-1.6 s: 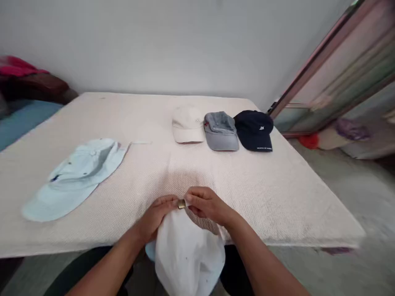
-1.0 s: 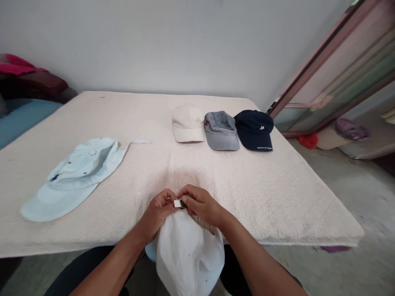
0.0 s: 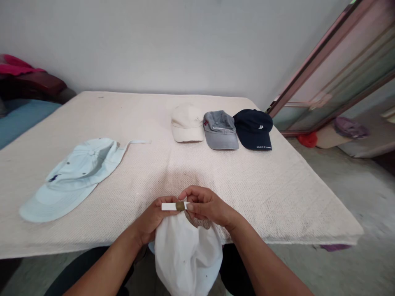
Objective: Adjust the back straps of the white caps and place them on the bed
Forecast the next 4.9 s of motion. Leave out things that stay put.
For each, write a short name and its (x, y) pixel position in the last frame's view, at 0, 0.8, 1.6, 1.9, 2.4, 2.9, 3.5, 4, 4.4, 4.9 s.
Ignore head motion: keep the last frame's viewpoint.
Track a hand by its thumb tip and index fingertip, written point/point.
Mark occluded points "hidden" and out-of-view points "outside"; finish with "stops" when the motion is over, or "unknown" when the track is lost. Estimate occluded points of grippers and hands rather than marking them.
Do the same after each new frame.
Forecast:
white cap with CK logo: (188, 253) (187, 256) (175, 208) (232, 193) (285, 185) stops
pale blue-white cap with polo logo: (77, 177) (77, 177) (77, 177) (77, 177) (77, 177) (77, 177) (77, 177) (77, 177) (33, 181) (128, 193)
left hand: (182, 211)/(183, 205) (176, 200)/(184, 209) (150, 170)/(159, 167) (185, 181)/(191, 176) (194, 186)/(199, 183) (144, 182)/(142, 180) (69, 210)/(68, 208) (33, 226)/(25, 227) (59, 214)/(41, 228) (116, 246)/(112, 250)
right hand: (187, 207)/(181, 202) (182, 213)/(177, 207) (222, 207)/(218, 203) (274, 182)/(266, 180) (331, 191)/(325, 184) (206, 186)/(200, 185) (133, 207)/(125, 209) (121, 215)/(113, 214) (114, 211)/(111, 216) (162, 159)/(150, 159)

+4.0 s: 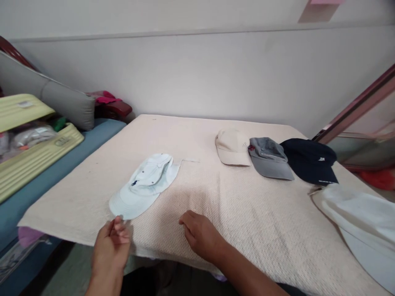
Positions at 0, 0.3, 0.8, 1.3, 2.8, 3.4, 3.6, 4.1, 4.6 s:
pale blue-white cap with polo logo: (146, 183) (153, 183) (209, 206) (222, 251) (245, 287) (246, 291) (244, 291) (242, 293) (240, 293)
left hand: (118, 221)/(116, 220) (140, 215)/(132, 225) (199, 262)/(194, 264) (188, 215)/(196, 216) (231, 227)/(230, 223) (231, 229)/(229, 222) (230, 227)/(225, 222) (231, 229)/(232, 229) (228, 228)/(233, 230)
right hand: (188, 228)/(180, 226) (183, 223)/(180, 228) (232, 180)/(221, 178) (248, 224)/(234, 227) (283, 203)/(271, 200) (273, 214)/(265, 222) (273, 214)/(265, 217) (257, 230)/(254, 240) (252, 232)/(253, 242)

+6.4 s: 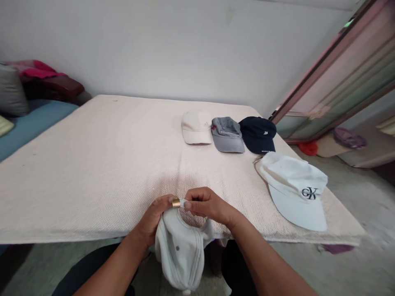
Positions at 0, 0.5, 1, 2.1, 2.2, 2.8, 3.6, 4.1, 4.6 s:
pale blue-white cap with polo logo: (180, 248) (180, 249) (181, 251) (180, 252) (180, 252) (183, 254) (190, 252) (200, 241) (213, 204)
left hand: (177, 199)/(177, 205) (177, 201)/(178, 206) (180, 206)/(182, 205) (178, 209)/(177, 208) (179, 210)/(179, 208) (183, 210)/(182, 210) (183, 211)/(186, 215) (179, 193)/(182, 194) (170, 166)/(180, 168)
right hand: (184, 206)/(189, 211) (184, 204)/(184, 202) (182, 209)/(177, 200) (187, 207)/(184, 201) (186, 208)/(183, 202) (181, 211)/(179, 204) (182, 213)/(181, 206) (200, 197)/(196, 197) (224, 187)/(221, 185)

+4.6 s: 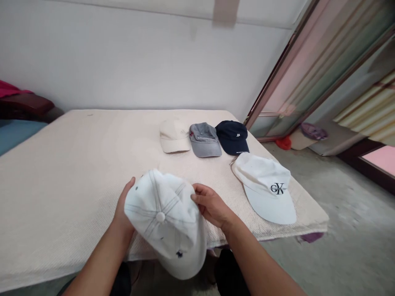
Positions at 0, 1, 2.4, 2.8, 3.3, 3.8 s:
pale blue-white cap with polo logo: (167, 220) (201, 190) (186, 199) stops
left hand: (141, 180)/(152, 181) (182, 185)/(180, 178) (68, 220)/(3, 195) (74, 226)/outside (86, 219)/(7, 192) (136, 195)/(134, 213)

